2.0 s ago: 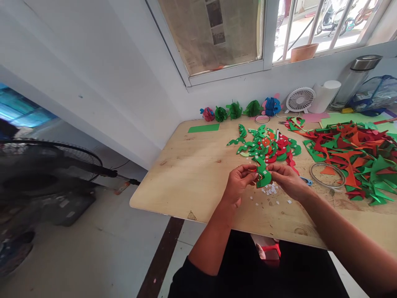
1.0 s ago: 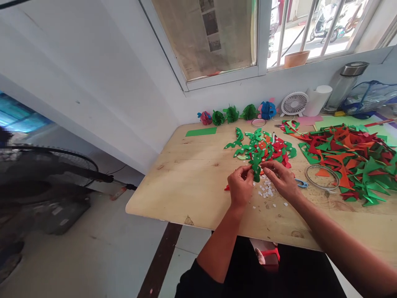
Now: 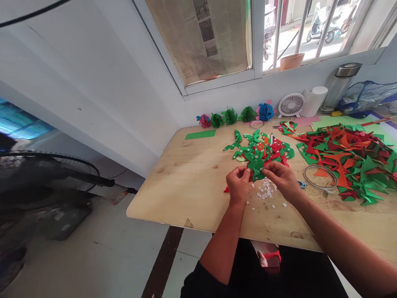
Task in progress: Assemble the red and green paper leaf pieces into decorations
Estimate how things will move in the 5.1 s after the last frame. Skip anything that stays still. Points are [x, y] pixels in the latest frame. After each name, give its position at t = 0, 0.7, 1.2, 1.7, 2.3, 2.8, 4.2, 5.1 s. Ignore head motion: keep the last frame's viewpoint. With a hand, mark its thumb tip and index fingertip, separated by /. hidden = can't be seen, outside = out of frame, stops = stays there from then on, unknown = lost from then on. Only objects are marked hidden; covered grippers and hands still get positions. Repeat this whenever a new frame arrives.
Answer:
green paper leaf piece with white tape dots: [256, 169] [257, 170] [258, 170] [258, 171] [258, 172] [256, 172] [258, 175] [259, 177]
left hand: [251, 169]/[251, 169] [256, 171]/[255, 170] [256, 172]/[256, 171] [256, 173]/[256, 171] [256, 172]/[257, 172] [253, 172]/[254, 173] [254, 174]/[256, 174] [256, 177]/[258, 176]

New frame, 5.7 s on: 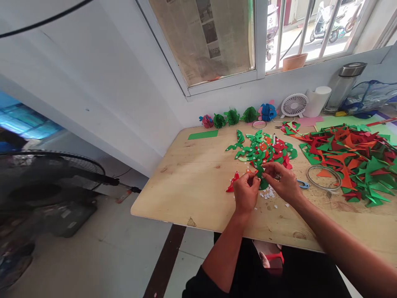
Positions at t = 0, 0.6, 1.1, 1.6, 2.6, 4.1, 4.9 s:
green paper leaf piece with white tape dots: [262, 177] [265, 180] [267, 182] stops
left hand: [258, 178]/[261, 177] [261, 179]/[264, 179] [263, 182]/[265, 184] stops

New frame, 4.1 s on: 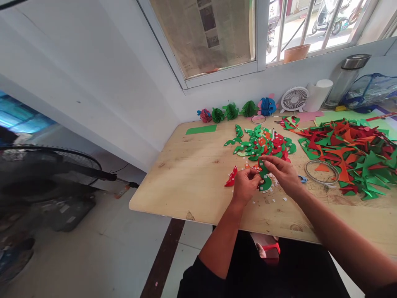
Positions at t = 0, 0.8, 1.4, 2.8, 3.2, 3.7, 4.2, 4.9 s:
green paper leaf piece with white tape dots: [264, 178] [265, 178] [261, 173] [257, 172] [261, 170] [262, 168] [262, 166] [257, 166]
left hand: [262, 177]/[262, 178] [261, 176]/[261, 178] [258, 171]/[258, 170] [253, 167]/[251, 165] [261, 174]/[256, 166] [264, 179]/[261, 169] [260, 174]/[259, 171] [256, 169]/[256, 170]
right hand: [264, 164]/[260, 163] [265, 162]/[261, 166] [260, 170]/[261, 174] [259, 172]/[257, 175] [262, 168]/[263, 171] [263, 167]/[264, 170] [264, 168]/[264, 169] [262, 170]/[259, 169]

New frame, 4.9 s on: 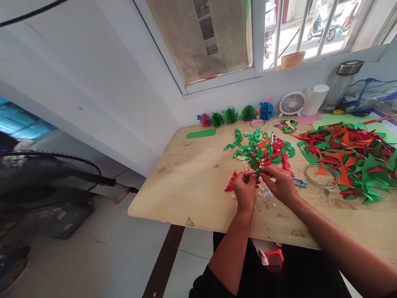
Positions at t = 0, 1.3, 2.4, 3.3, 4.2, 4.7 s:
left hand: [255, 174]/[256, 174] [259, 163]/[259, 161] [256, 162]/[254, 155] [255, 164]/[254, 164] [261, 170]/[261, 168] [261, 169]/[260, 168]

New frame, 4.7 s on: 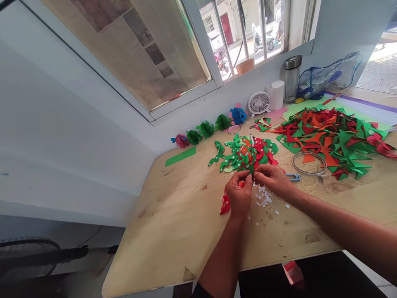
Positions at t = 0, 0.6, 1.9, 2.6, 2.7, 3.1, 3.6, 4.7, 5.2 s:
green paper leaf piece with white tape dots: [252, 171] [250, 171] [252, 170] [249, 172] [248, 172] [245, 172] [250, 175] [251, 181] [253, 180]
left hand: [251, 175]/[251, 173] [249, 175]/[249, 173] [251, 176]/[251, 173] [247, 174]/[246, 173] [245, 173]/[243, 173] [241, 171]/[238, 170] [245, 173]/[244, 172] [251, 174]/[250, 175] [253, 176]/[254, 177]
right hand: [254, 175]/[255, 180] [253, 175]/[254, 180] [255, 176]/[255, 181] [256, 177]/[255, 181] [255, 178]/[254, 182] [255, 185]/[252, 190] [254, 171]/[253, 170] [255, 173]/[252, 171] [254, 173]/[249, 174]

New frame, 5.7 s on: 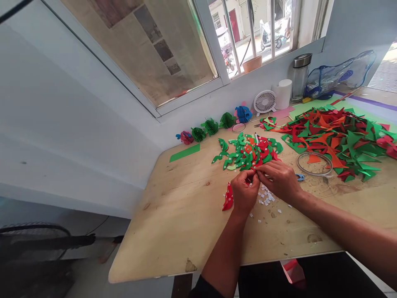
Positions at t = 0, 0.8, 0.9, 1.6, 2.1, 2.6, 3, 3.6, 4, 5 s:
green paper leaf piece with white tape dots: [257, 174] [249, 174] [248, 174] [255, 164] [257, 164] [255, 161] stops
left hand: [258, 176]/[259, 177] [244, 167]/[243, 168] [243, 167]/[241, 168] [255, 172]/[255, 173] [260, 175]/[258, 172] [257, 172]/[253, 170] [256, 174]/[256, 170] [256, 172]/[257, 172] [253, 172]/[254, 172] [254, 172]/[253, 172]
right hand: [259, 171]/[255, 174] [259, 171]/[259, 178] [257, 173]/[255, 178] [258, 167]/[265, 175] [260, 165]/[264, 173] [257, 169]/[266, 176] stops

